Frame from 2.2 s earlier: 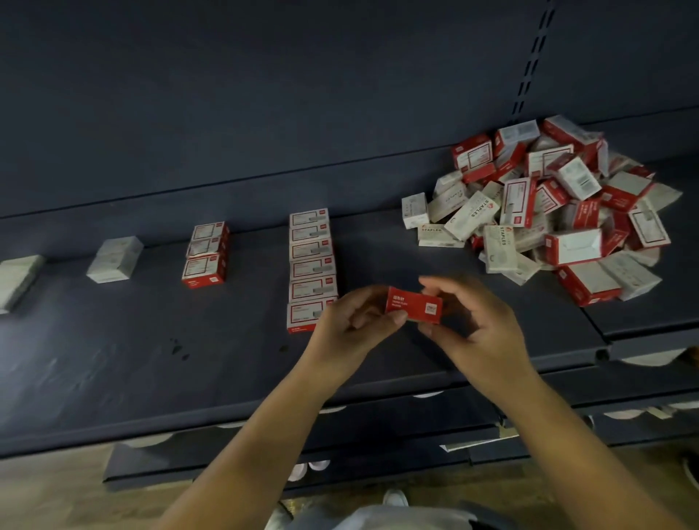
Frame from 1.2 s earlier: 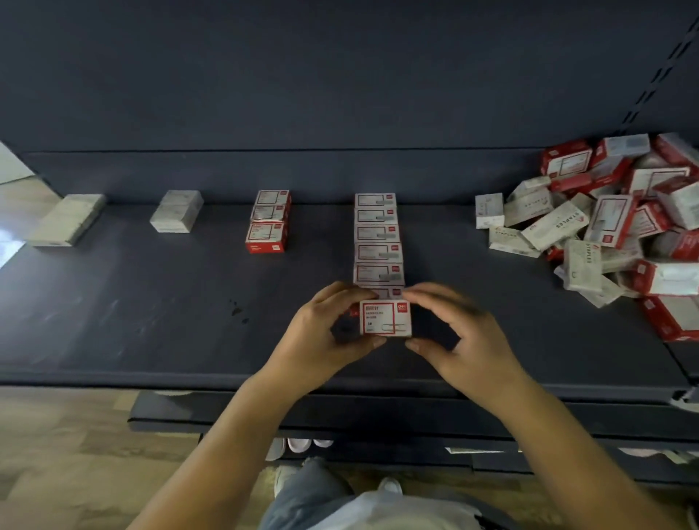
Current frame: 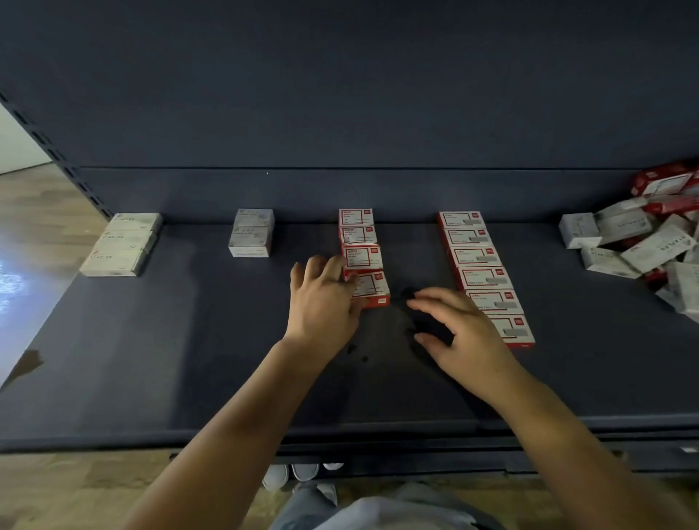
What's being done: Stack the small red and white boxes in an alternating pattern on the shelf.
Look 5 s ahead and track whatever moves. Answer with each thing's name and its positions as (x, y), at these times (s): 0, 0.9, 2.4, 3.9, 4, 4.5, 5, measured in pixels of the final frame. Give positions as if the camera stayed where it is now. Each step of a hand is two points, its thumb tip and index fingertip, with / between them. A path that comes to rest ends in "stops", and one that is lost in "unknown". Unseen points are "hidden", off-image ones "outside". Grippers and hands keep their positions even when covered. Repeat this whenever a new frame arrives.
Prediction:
white staples box: (687, 285) (687, 285) (651, 306) (224, 316) (185, 315) (106, 299) (114, 284)
left hand: (363, 292)/(360, 267) (441, 312)/(437, 291) (592, 325)/(580, 314) (214, 336)/(203, 298) (174, 337)/(160, 298) (85, 312)/(73, 278) (83, 299)/(80, 263)
right hand: (419, 340)/(409, 303) (488, 324)/(486, 297) (650, 331)/(677, 314) (276, 325)/(270, 278) (258, 322)/(253, 283) (221, 323)/(211, 296) (239, 329)/(227, 303)

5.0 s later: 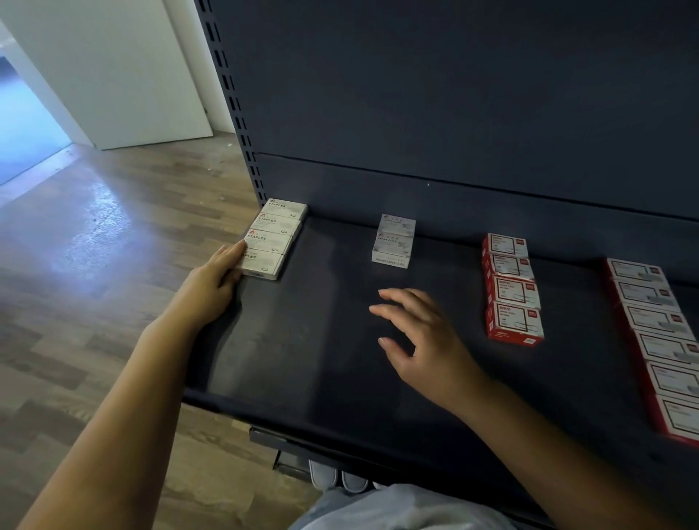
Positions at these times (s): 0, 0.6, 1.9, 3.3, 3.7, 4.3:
white staples box: hidden hidden outside outside outside (425, 341)
left hand: (237, 271)/(240, 239) (356, 323)/(354, 288) outside outside (691, 415)/(672, 334) (420, 354)/(412, 313)
right hand: (381, 338)/(372, 308) (421, 345)/(410, 317) outside outside outside (494, 374)/(474, 331)

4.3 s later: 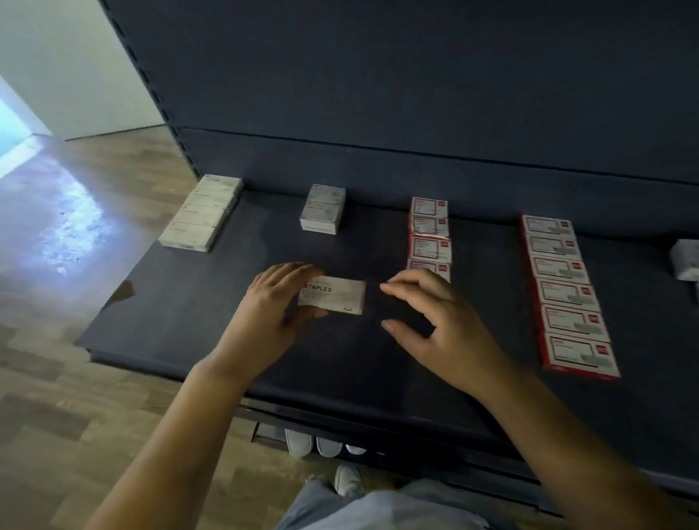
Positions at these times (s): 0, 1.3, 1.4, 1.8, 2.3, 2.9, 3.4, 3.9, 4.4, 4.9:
white staples box: (332, 295) (173, 255) stops
left hand: (327, 308)/(324, 272) (219, 280)/(218, 255) (263, 286)/(262, 262) (450, 310)/(450, 281) (667, 350)/(653, 320) outside/(677, 328) outside outside outside outside
right hand: (384, 319)/(378, 284) (333, 327)/(325, 303) (352, 327)/(345, 302) (497, 334)/(493, 307) outside outside outside outside outside outside

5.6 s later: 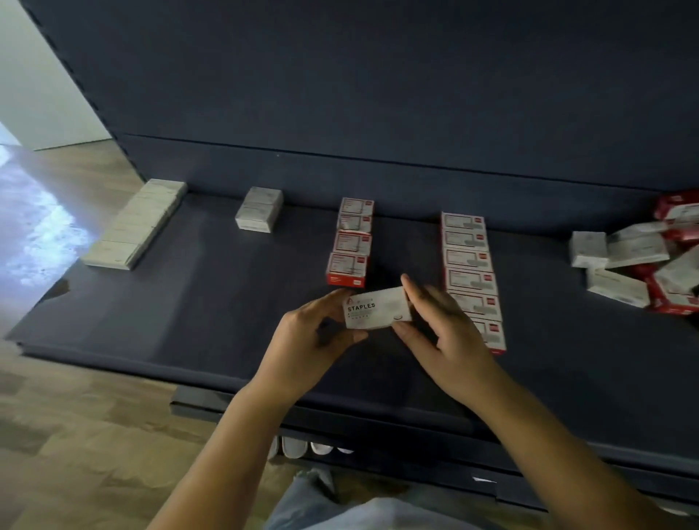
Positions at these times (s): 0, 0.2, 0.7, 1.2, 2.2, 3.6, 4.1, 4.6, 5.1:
white staples box: (377, 308) (293, 306) (125, 293) (106, 283) (110, 274) hidden hidden hidden hidden
white staples box: (617, 287) (617, 287) (617, 287) (617, 287) (617, 287) (617, 287) (617, 287) (610, 288) (612, 312)
left hand: (366, 330)/(362, 283) (271, 325)/(268, 283) (103, 312)/(96, 286) (103, 284)/(81, 274) (137, 270)/(69, 240) (510, 299)/(499, 256) (608, 315)/(606, 273) (592, 305)/(587, 264) (596, 313)/(590, 269)
right hand: (389, 323)/(401, 267) (330, 315)/(333, 271) (254, 302)/(251, 275) (244, 300)/(242, 274) (250, 305)/(246, 279) (543, 324)/(539, 296) (656, 332)/(657, 300) (624, 304)/(631, 283) (623, 340)/(645, 311)

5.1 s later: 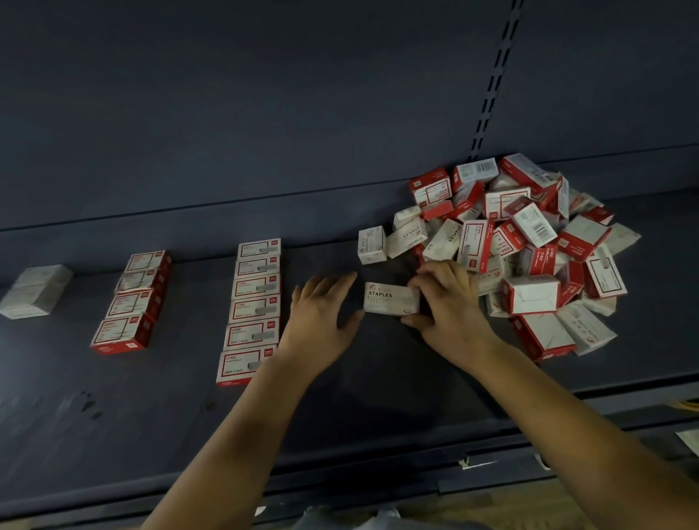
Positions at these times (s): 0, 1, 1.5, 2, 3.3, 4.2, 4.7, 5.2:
white staples box: (391, 299) (121, 347) outside outside outside stops
left hand: (362, 308)/(352, 267) (92, 376)/(101, 328) outside outside outside (198, 330)/(216, 314) (298, 292)/(303, 277) (288, 310)/(293, 296)
right hand: (406, 323)/(413, 291) (138, 371)/(143, 326) outside outside outside (268, 334)/(272, 310) (370, 264)/(387, 240) (361, 258)/(397, 239)

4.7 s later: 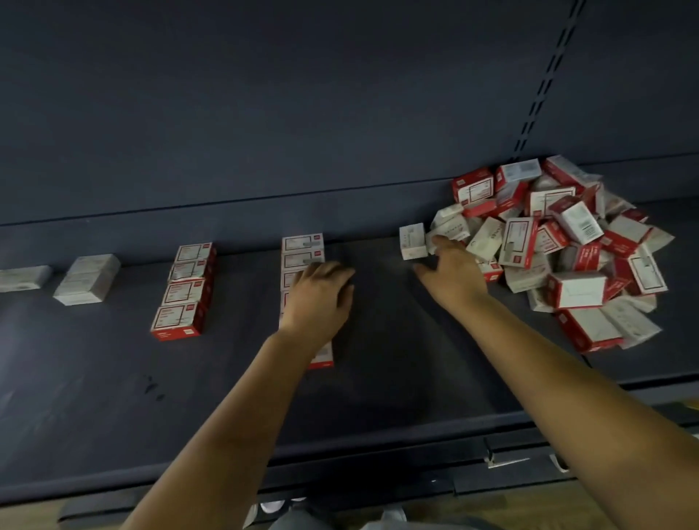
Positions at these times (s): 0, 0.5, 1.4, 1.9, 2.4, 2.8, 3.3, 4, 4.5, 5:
small white paper clip box: (413, 240) (411, 241) (392, 299) (376, 294) (316, 304) (212, 331) (69, 331) (56, 312) (43, 312) (28, 312)
left hand: (349, 284)/(351, 270) (340, 301)/(342, 288) (373, 277)/(382, 272) (370, 320)/(368, 274) (327, 332)/(307, 294) (211, 352)/(207, 306) (66, 351)/(60, 320) (60, 319)/(61, 295) (72, 333)/(83, 298) (236, 322)/(240, 288)
right hand: (414, 259)/(429, 237) (404, 254)/(437, 236) (401, 321)/(394, 275) (404, 307)/(395, 288) (333, 322)/(337, 281) (232, 350)/(233, 308) (83, 360)/(101, 333) (34, 365)/(67, 339) (80, 343)/(105, 322) (272, 313)/(286, 299)

